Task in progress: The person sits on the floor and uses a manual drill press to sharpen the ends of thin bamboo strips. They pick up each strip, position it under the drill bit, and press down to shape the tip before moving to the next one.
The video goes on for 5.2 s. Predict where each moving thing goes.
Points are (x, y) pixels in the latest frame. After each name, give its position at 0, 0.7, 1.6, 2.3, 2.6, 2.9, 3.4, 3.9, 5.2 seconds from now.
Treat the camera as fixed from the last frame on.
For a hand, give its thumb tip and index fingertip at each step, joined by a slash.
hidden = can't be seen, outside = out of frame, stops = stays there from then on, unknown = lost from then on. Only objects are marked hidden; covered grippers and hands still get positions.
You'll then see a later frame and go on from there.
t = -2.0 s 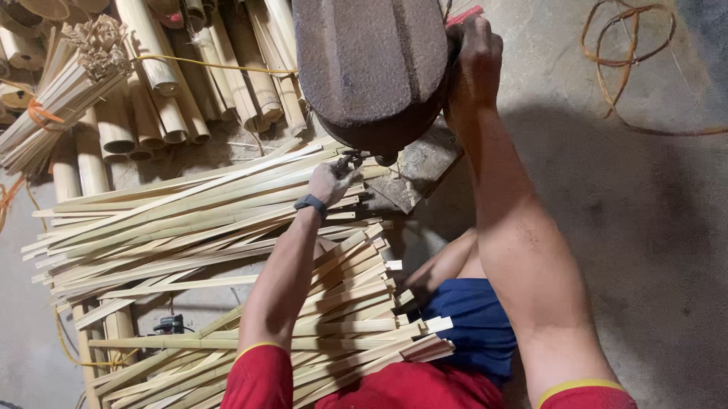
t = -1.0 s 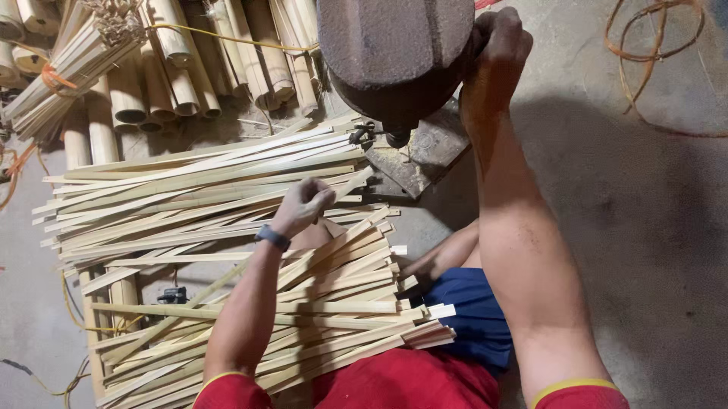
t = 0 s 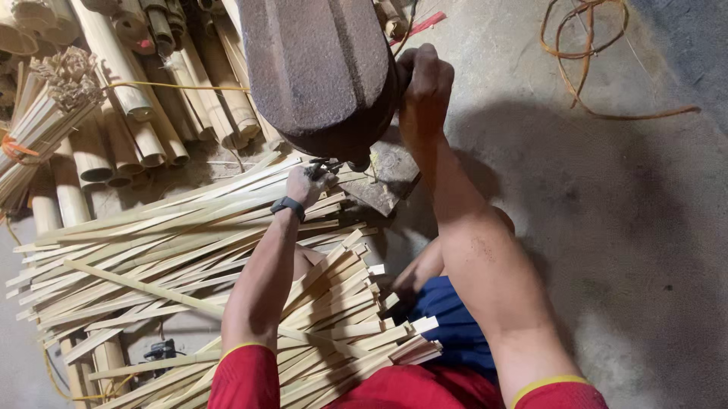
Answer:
drill press feed handle: (409, 66) (411, 118) (408, 54) (407, 59) (407, 60) (408, 64) (411, 66) (415, 110) (407, 65)
thin bamboo strip: (210, 227) (207, 229) (182, 221) hidden hidden hidden hidden hidden hidden
thin bamboo strip: (214, 310) (214, 310) (214, 310) (204, 308) (212, 230) (211, 221) (209, 217) (208, 219) hidden
left hand: (334, 177)/(324, 178) (332, 176)/(323, 178) (298, 181)/(292, 173) (321, 330)/(328, 320) (321, 213)/(322, 207) (326, 189)/(325, 187) (326, 180)/(322, 178) (328, 180)/(324, 176) (316, 265)/(317, 256)
right hand: (411, 50)/(409, 67) (430, 100)/(419, 125) (423, 35)/(400, 61) (423, 40)/(402, 76) (424, 41)/(399, 73) (426, 43)/(401, 75) (424, 46)/(405, 79) (438, 85)/(423, 117) (421, 45)/(401, 71)

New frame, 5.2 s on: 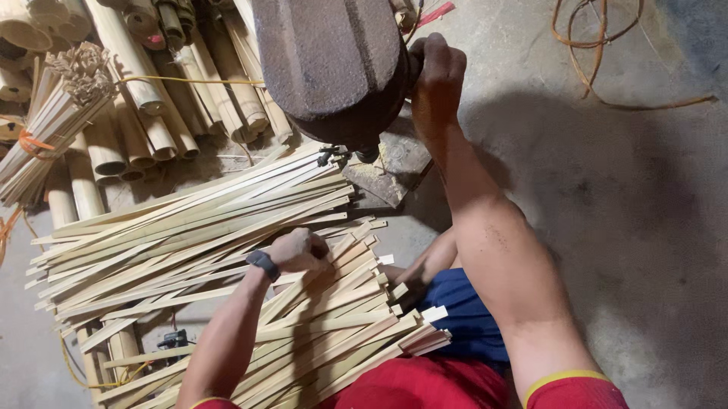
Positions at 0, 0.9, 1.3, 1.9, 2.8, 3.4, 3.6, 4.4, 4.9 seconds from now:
drill press feed handle: (417, 59) (421, 64) (420, 65) (421, 67) (419, 45) (422, 47) (416, 50) (425, 96) (425, 113)
thin bamboo strip: (256, 316) (237, 287) (229, 281) (245, 266) (245, 278) (221, 244) (218, 225) stops
left hand: (325, 261)/(326, 252) (334, 230)/(327, 204) (322, 196)/(323, 192) (346, 186)/(345, 185) (348, 192)/(349, 192) (341, 188)/(342, 184) (344, 178)/(341, 176) (347, 174)/(347, 172) (347, 173)/(346, 174)
right hand: (432, 38)/(411, 65) (428, 52)/(420, 57) (436, 45)/(418, 78) (438, 46)/(421, 80) (433, 28)/(415, 58) (439, 27)/(421, 65) (432, 32)/(411, 67) (449, 70)/(430, 105) (429, 97)/(429, 98)

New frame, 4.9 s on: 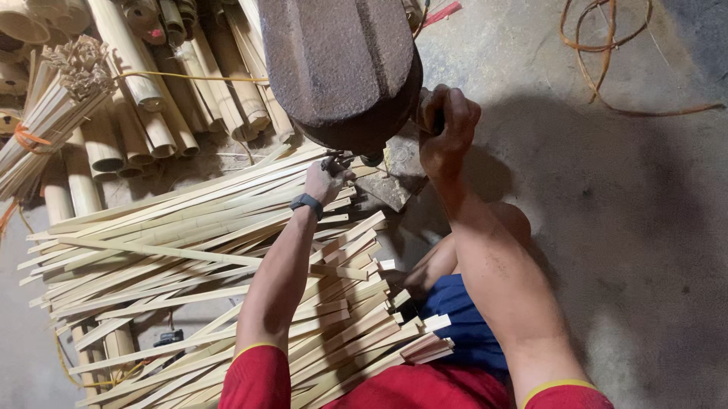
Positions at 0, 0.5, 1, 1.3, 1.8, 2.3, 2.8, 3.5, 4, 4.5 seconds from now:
drill press feed handle: (432, 116) (431, 102) (431, 37) (432, 41) (434, 47) (429, 44) (426, 46) (438, 101) (437, 127) (423, 31)
thin bamboo strip: (222, 223) (223, 225) (207, 228) (198, 246) stops
thin bamboo strip: (214, 256) (214, 256) (214, 256) (226, 265) (202, 241) (223, 217) (227, 217) (227, 221) (225, 221) (220, 221)
left hand: (349, 172)/(348, 173) (347, 172)/(345, 170) (316, 185)/(308, 177) (314, 266)/(315, 254) (332, 193)/(327, 183) (345, 173)/(342, 164) (342, 181)/(338, 176) (344, 182)/(341, 176) (344, 182)/(340, 176) (334, 181)/(328, 174)
right hand: (437, 100)/(436, 100) (448, 75)/(433, 101) (448, 17)/(425, 32) (437, 23)/(427, 34) (441, 28)/(431, 41) (448, 24)/(428, 65) (444, 28)/(424, 71) (467, 82)/(447, 111) (451, 106)/(438, 130) (445, 12)/(433, 54)

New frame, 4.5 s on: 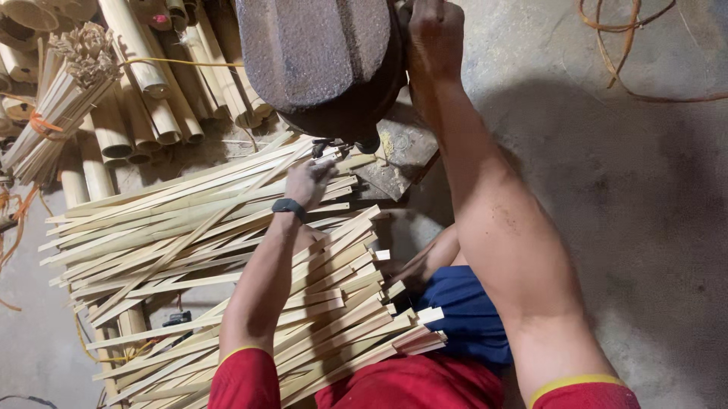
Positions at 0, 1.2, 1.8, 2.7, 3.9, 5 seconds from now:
drill press feed handle: (409, 14) (413, 25) (417, 25) (450, 94) (433, 35) (414, 48)
thin bamboo strip: hidden (232, 232) (214, 214) (216, 209) (209, 209) hidden
thin bamboo strip: (212, 320) (212, 320) (212, 320) (212, 320) (212, 320) (185, 236)
left hand: (331, 171)/(325, 164) (337, 199)/(334, 191) (329, 177)/(326, 167) (355, 171)/(357, 163) (343, 161)/(347, 155) (325, 192)/(329, 186)
right hand: outside/(420, 38) outside/(414, 41) (435, 2)/(418, 43) (471, 80)/(449, 100) outside/(428, 27) (406, 36)/(394, 27)

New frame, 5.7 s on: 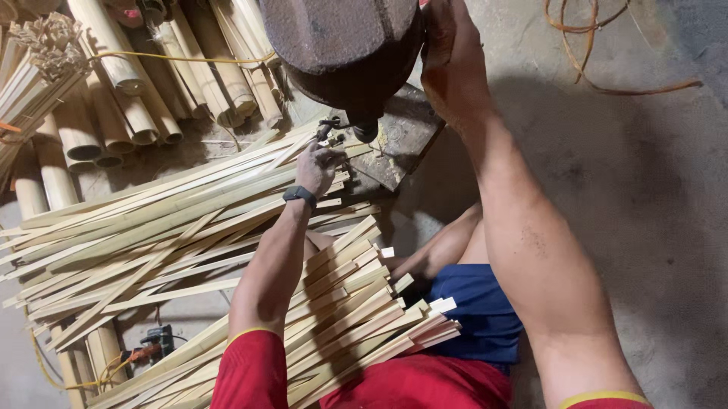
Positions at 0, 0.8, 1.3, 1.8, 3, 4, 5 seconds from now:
drill press feed handle: (430, 23) (434, 72) (430, 57) (428, 12) (427, 28) (432, 59) (429, 29)
thin bamboo strip: hidden hidden hidden hidden (204, 221) (201, 198) (199, 201)
left hand: (338, 159)/(342, 152) (336, 159)/(344, 153) (339, 159)/(342, 153) (331, 199)/(325, 184) (330, 184)/(325, 172) (330, 160)/(329, 153) (332, 163)/(330, 156)
right hand: (419, 23)/outside (441, 69)/(424, 74) (441, 44)/(423, 59) (424, 11)/(409, 4) (428, 16)/(415, 25) (437, 48)/(424, 56) (439, 18)/(418, 40)

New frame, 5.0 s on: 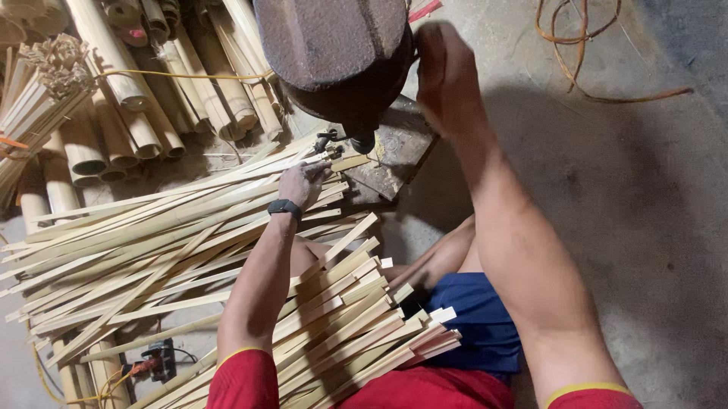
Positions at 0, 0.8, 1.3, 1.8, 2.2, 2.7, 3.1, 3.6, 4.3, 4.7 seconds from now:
drill press feed handle: (422, 43) (421, 25) (417, 32) (417, 33) (417, 32) (424, 78) (421, 83) (422, 95) (418, 24) (417, 26)
thin bamboo strip: (216, 319) (219, 314) (233, 305) (193, 225) (191, 217) (197, 218) (193, 215) (195, 218) (177, 219) hidden
thin bamboo strip: hidden hidden hidden (238, 295) (238, 295) (238, 295) (238, 295) (238, 295) (238, 295) (238, 276)
left hand: (330, 172)/(328, 165) (316, 262)/(316, 237) (333, 222)/(339, 202) (311, 183)/(317, 171) (320, 176)/(322, 165) (322, 177)/(327, 167) (336, 169)/(336, 161) (336, 170)/(336, 165) (296, 183)/(295, 171) (300, 237)/(305, 228)
right hand: (432, 34)/(412, 54) (421, 19)/(404, 25) (419, 25)/(406, 29) (418, 23)/(411, 38) (418, 24)/(411, 39) (429, 73)/(417, 81) (425, 82)/(418, 88) (430, 97)/(421, 100) (417, 11)/(405, 24) (418, 18)/(402, 27)

